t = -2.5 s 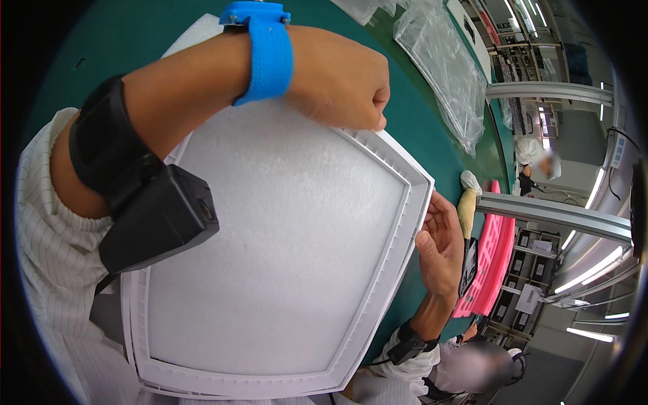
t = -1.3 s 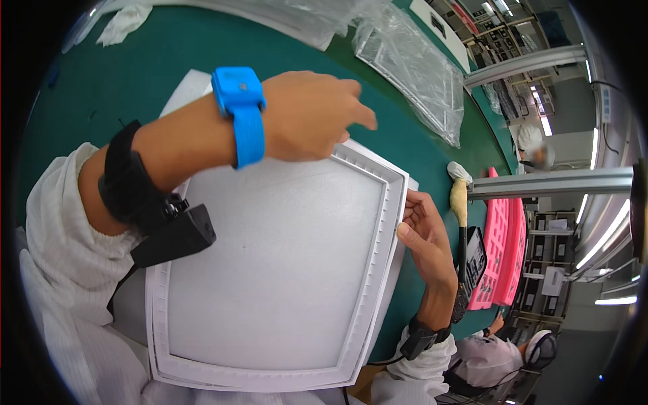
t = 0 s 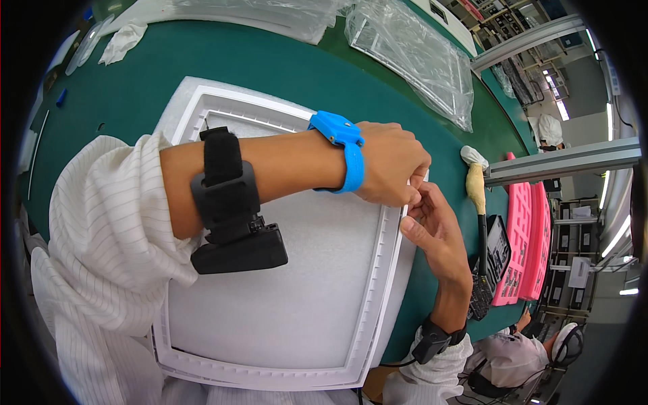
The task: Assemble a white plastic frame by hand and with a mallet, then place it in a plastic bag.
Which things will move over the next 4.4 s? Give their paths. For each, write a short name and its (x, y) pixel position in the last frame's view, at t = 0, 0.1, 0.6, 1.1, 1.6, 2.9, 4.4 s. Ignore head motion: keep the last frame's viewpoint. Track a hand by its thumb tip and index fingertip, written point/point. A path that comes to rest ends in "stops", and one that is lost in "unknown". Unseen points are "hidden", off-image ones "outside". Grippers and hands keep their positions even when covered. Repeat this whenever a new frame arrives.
white plastic frame: (283, 243) (284, 244) (286, 246) (285, 243) (278, 252) (314, 279) (305, 277)
left hand: (408, 202)/(400, 185) (408, 202)/(401, 185) (408, 204)/(401, 186) (407, 202)/(401, 183) (347, 144)/(357, 122) (298, 151)/(291, 155) (297, 153)/(280, 156)
right hand: (401, 224)/(403, 186) (400, 223)/(403, 188) (400, 224)/(404, 187) (398, 221)/(400, 186) (369, 265)/(390, 264) (324, 164)/(334, 171) (312, 164)/(339, 179)

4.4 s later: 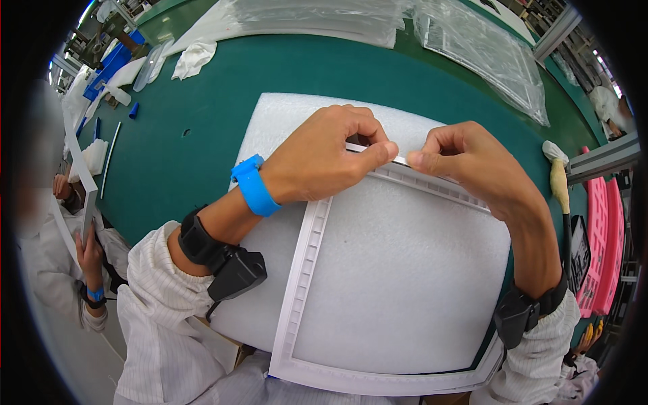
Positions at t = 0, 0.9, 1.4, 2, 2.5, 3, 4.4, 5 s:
white plastic frame: (400, 275) (399, 277) (399, 278) (401, 278) (404, 281) (407, 283) (409, 282) (358, 281)
left hand: (393, 152)/(375, 156) (397, 161)/(376, 163) (393, 159)/(377, 161) (370, 154)/(360, 157) (339, 148)/(336, 150) (339, 149)/(331, 153) (424, 185)/(419, 170) (349, 174)/(341, 157)
right hand: (408, 162)/(434, 177) (404, 161)/(438, 181) (401, 162)/(437, 180) (396, 162)/(432, 181) (395, 164)/(436, 183) (402, 158)/(431, 182) (528, 256)/(539, 255) (495, 233)/(511, 235)

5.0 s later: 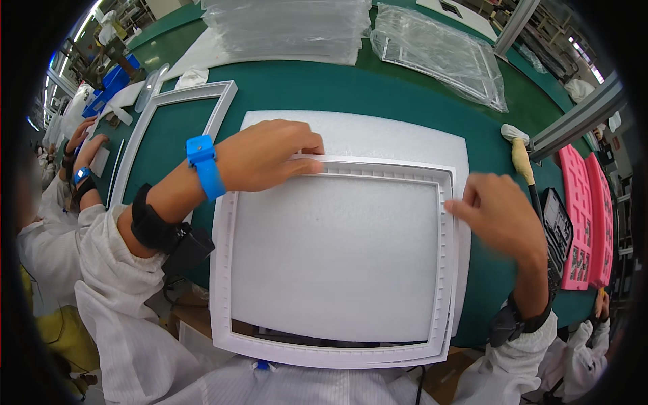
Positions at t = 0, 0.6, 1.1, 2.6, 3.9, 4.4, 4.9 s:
white plastic frame: (336, 259) (342, 262) (340, 262) (338, 262) (338, 265) (357, 257) (357, 252)
left hand: (320, 168)/(314, 157) (405, 165)/(393, 166) (401, 164)/(390, 164) (402, 170)/(390, 170) (427, 170)/(423, 168) (462, 184)/(447, 182) (457, 182)/(448, 176)
right hand: (458, 209)/(475, 209) (417, 160)/(424, 175) (414, 160)/(421, 174) (416, 168)/(424, 178) (465, 232)/(465, 237) (469, 209)/(474, 219) (470, 199)/(474, 211)

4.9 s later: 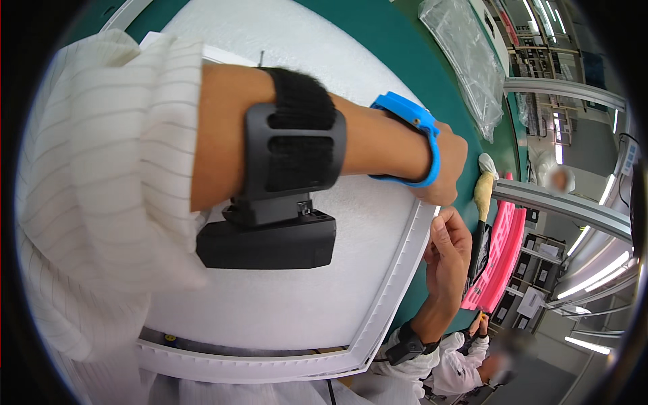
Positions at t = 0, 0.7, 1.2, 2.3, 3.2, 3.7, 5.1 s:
white plastic frame: (283, 221) (277, 238) (284, 238) (278, 257) (284, 255) (281, 255) (279, 254)
left hand: (437, 195)/(425, 179) (432, 181)/(420, 169) (370, 114)/(375, 108) (399, 144)/(373, 130) (401, 143)/(368, 131) (399, 144)/(366, 131) (366, 136)/(372, 124)
right hand: (438, 216)/(433, 227) (433, 208)/(422, 233) (373, 328)/(394, 333) (419, 151)/(407, 165) (413, 150)/(409, 168) (411, 151)/(409, 171) (380, 278)/(396, 280)

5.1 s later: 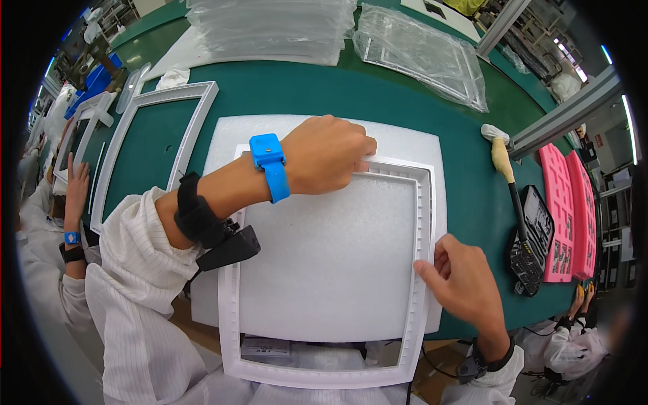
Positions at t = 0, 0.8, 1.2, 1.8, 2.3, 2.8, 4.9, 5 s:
white plastic frame: (328, 268) (358, 255) (351, 256) (346, 261) (348, 256) (350, 257) (361, 218) (361, 218)
left hand: (357, 167)/(359, 157) (330, 138)/(319, 128) (364, 144)/(348, 150) (358, 145)/(349, 147) (327, 132)/(331, 130) (320, 134)/(329, 133) (301, 135)/(316, 104) (308, 136)/(325, 103)
right hand: (420, 268)/(439, 268) (399, 174)/(405, 169) (372, 155)/(388, 171) (368, 153)/(390, 171) (365, 153)/(387, 170) (379, 159)/(388, 169) (474, 178)/(481, 177) (486, 176)/(494, 174)

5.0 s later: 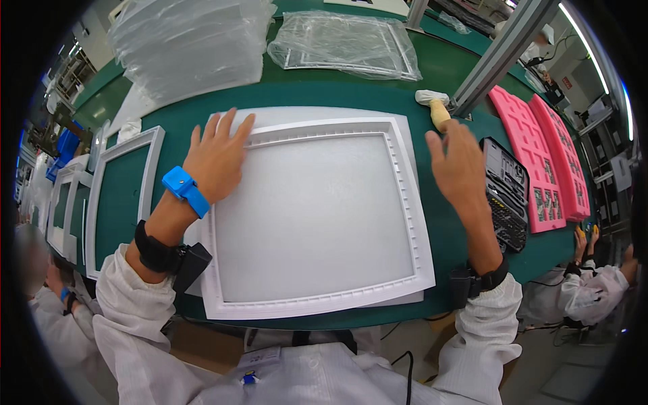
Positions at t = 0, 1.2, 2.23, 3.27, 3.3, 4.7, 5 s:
white plastic frame: (312, 216) (303, 191) (283, 197) (288, 208) (288, 210) (262, 186) (272, 184)
mallet with cloth-wrapped head: (444, 124) (444, 124) (444, 124) (444, 124) (444, 124) (465, 141) (460, 143)
left hand: (244, 153)/(253, 120) (198, 197)/(187, 206) (302, 279)/(303, 269) (300, 299)/(301, 280) (301, 298)/(302, 280) (268, 266)/(252, 251) (268, 259)/(251, 246)
right hand: (428, 143)/(438, 139) (441, 182)/(449, 185) (321, 278)/(334, 268) (326, 297)/(323, 280) (325, 297)/(319, 278) (466, 165)/(478, 162) (459, 157)/(469, 155)

